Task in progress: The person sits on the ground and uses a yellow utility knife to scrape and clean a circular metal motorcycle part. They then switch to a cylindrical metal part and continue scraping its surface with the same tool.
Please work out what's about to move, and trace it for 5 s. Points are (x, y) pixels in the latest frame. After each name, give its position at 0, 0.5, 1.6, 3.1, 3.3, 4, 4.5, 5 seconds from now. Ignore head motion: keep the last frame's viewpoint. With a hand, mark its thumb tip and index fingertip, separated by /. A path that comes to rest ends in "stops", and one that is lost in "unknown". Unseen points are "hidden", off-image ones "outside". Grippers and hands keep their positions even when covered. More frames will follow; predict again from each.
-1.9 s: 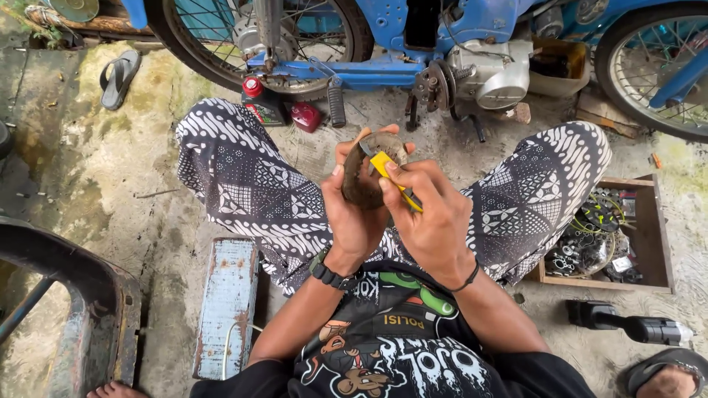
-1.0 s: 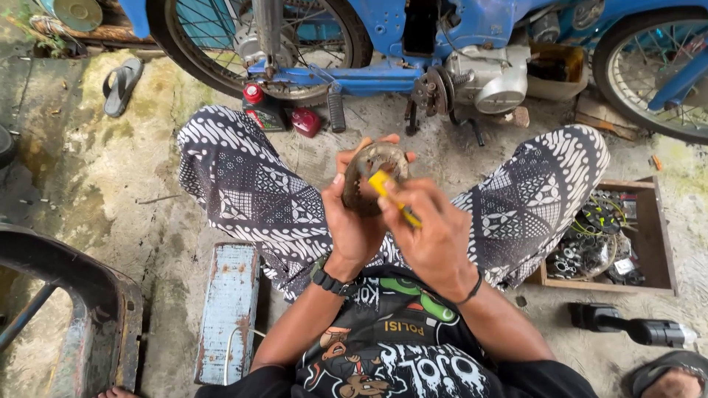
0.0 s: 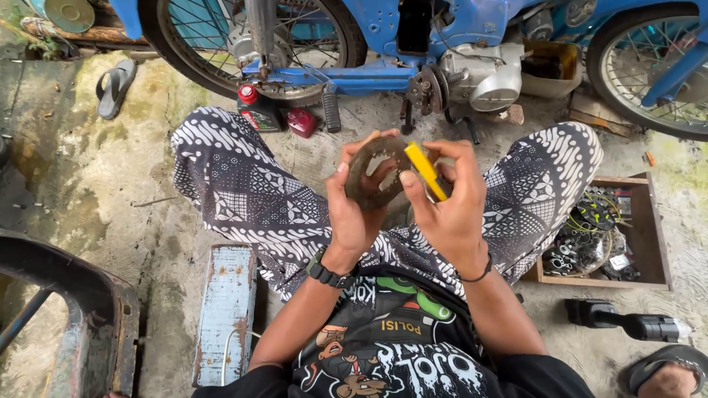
yellow utility knife: (425, 170) (468, 130) (456, 79) hidden hidden hidden (446, 64) (405, 114)
dark circular metal plate: (379, 171) (425, 147) (445, 87) (438, 87) stops
silver flanged cylindrical metal part: hidden hidden hidden hidden hidden hidden (408, 74) (357, 113)
left hand: (344, 168)/(374, 145) (366, 147)/(390, 128) (377, 180)/(377, 176) (395, 209)/(396, 199) (394, 206)/(396, 195) (385, 170)/(387, 157) (408, 100)/(399, 59) (347, 111)/(360, 105)
right hand: (403, 175)/(416, 153) (442, 145)/(452, 153) (450, 87)/(459, 99) outside outside outside (413, 78)/(412, 76) (402, 120)/(398, 106)

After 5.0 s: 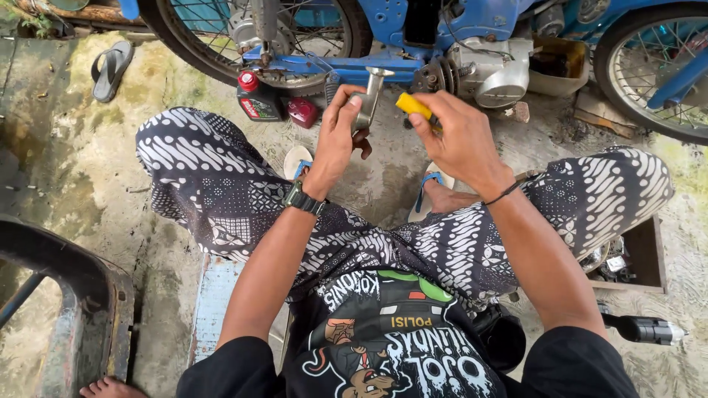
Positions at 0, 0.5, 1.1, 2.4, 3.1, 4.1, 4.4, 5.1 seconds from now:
yellow utility knife: (417, 107) (397, 134) (395, 132) (397, 132) (399, 125) stops
silver flanged cylindrical metal part: (366, 104) (361, 116) (357, 118) (357, 121) (356, 120) (354, 116) (352, 117) (351, 126)
left hand: (356, 102)/(369, 96) (357, 118)/(362, 109) (358, 135)/(358, 115) (359, 136)/(361, 118) (356, 134)/(359, 118) (354, 130)/(357, 116) (353, 125)/(357, 115) (349, 126)/(362, 124)
right hand: (414, 113)/(410, 98) (393, 138)/(394, 119) (390, 137)/(395, 119) (392, 138)/(399, 121) (392, 136)/(399, 121) (386, 139)/(393, 125) stops

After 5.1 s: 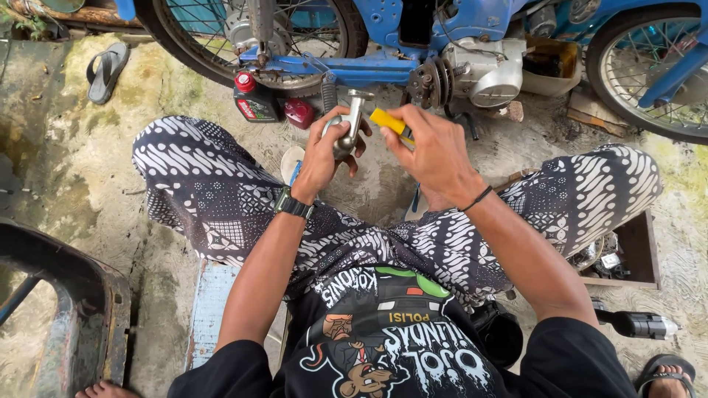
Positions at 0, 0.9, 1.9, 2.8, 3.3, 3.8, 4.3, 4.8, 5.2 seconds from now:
left hand: (346, 123)/(359, 121) (348, 129)/(354, 120) (354, 130)/(349, 118) (354, 133)/(348, 120) stops
right hand: (383, 133)/(387, 122) (380, 134)/(390, 120) (377, 133)/(386, 123) (386, 122)/(386, 115) stops

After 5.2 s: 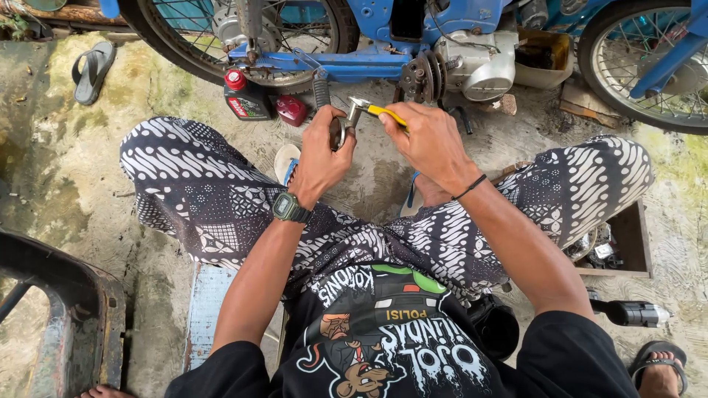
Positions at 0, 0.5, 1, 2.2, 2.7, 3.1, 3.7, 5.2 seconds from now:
yellow utility knife: (386, 114) (386, 117) (384, 124) (370, 131) (370, 130) (371, 126) (370, 124) (366, 123)
left hand: (349, 134)/(345, 122) (348, 135)/(345, 123) (348, 136)/(344, 123) (345, 125)/(338, 116) (344, 125)/(339, 116) (346, 128)/(340, 120) (345, 126)/(339, 117) (342, 125)/(332, 113)
right hand: (383, 119)/(383, 117) (384, 120)/(384, 118) (379, 126)/(379, 120) (362, 134)/(371, 128) (363, 133)/(371, 128) (362, 131)/(372, 128) stops

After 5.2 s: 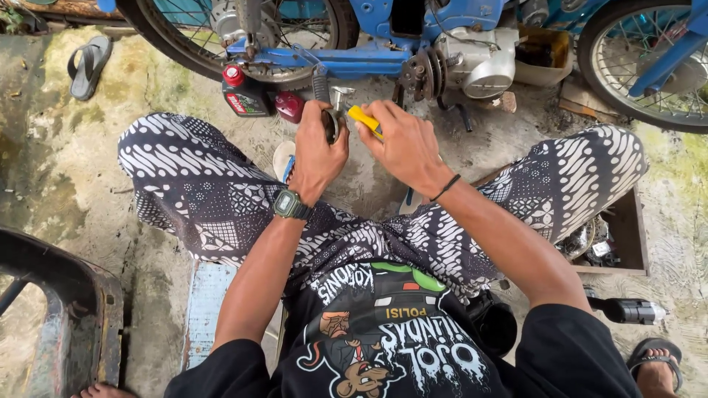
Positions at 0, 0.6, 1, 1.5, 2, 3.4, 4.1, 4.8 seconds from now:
left hand: (341, 123)/(332, 110) (340, 121)/(331, 109) (339, 120)/(331, 109) (340, 120)/(331, 108) (338, 119)/(328, 106) (335, 116)/(327, 105) (334, 114)/(324, 103) (332, 111)/(322, 99)

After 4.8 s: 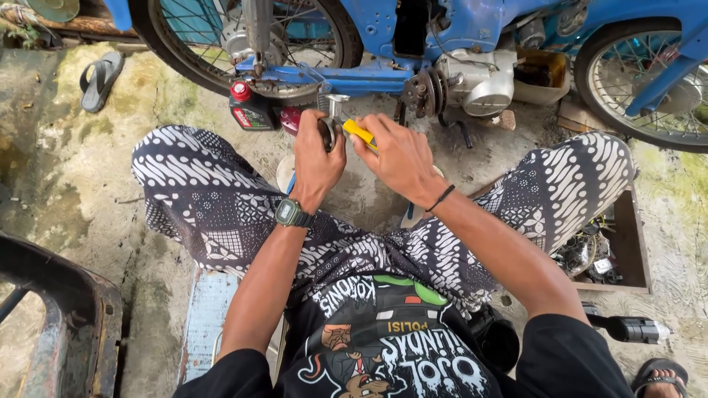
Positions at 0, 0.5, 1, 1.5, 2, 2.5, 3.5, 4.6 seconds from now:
yellow utility knife: (361, 134) (365, 135) (407, 146) (419, 150) (426, 150) (422, 154) (423, 165) (407, 173)
silver flanged cylindrical metal part: (331, 124) (332, 129) (362, 168) (363, 170) (362, 171) (367, 181) (368, 189) (357, 200)
left hand: (336, 127)/(327, 115) (338, 134)/(330, 125) (374, 171)/(367, 153) (331, 160)/(367, 151) (359, 164)/(369, 160) (365, 171)/(378, 153) (365, 186)/(380, 172) (354, 193)/(368, 178)
right hand: (351, 137)/(359, 131) (362, 136)/(365, 128) (384, 145)/(384, 132) (396, 147)/(399, 143) (417, 150)/(411, 142) (407, 157)/(416, 144) (405, 170)/(419, 160) (390, 177)/(408, 164)

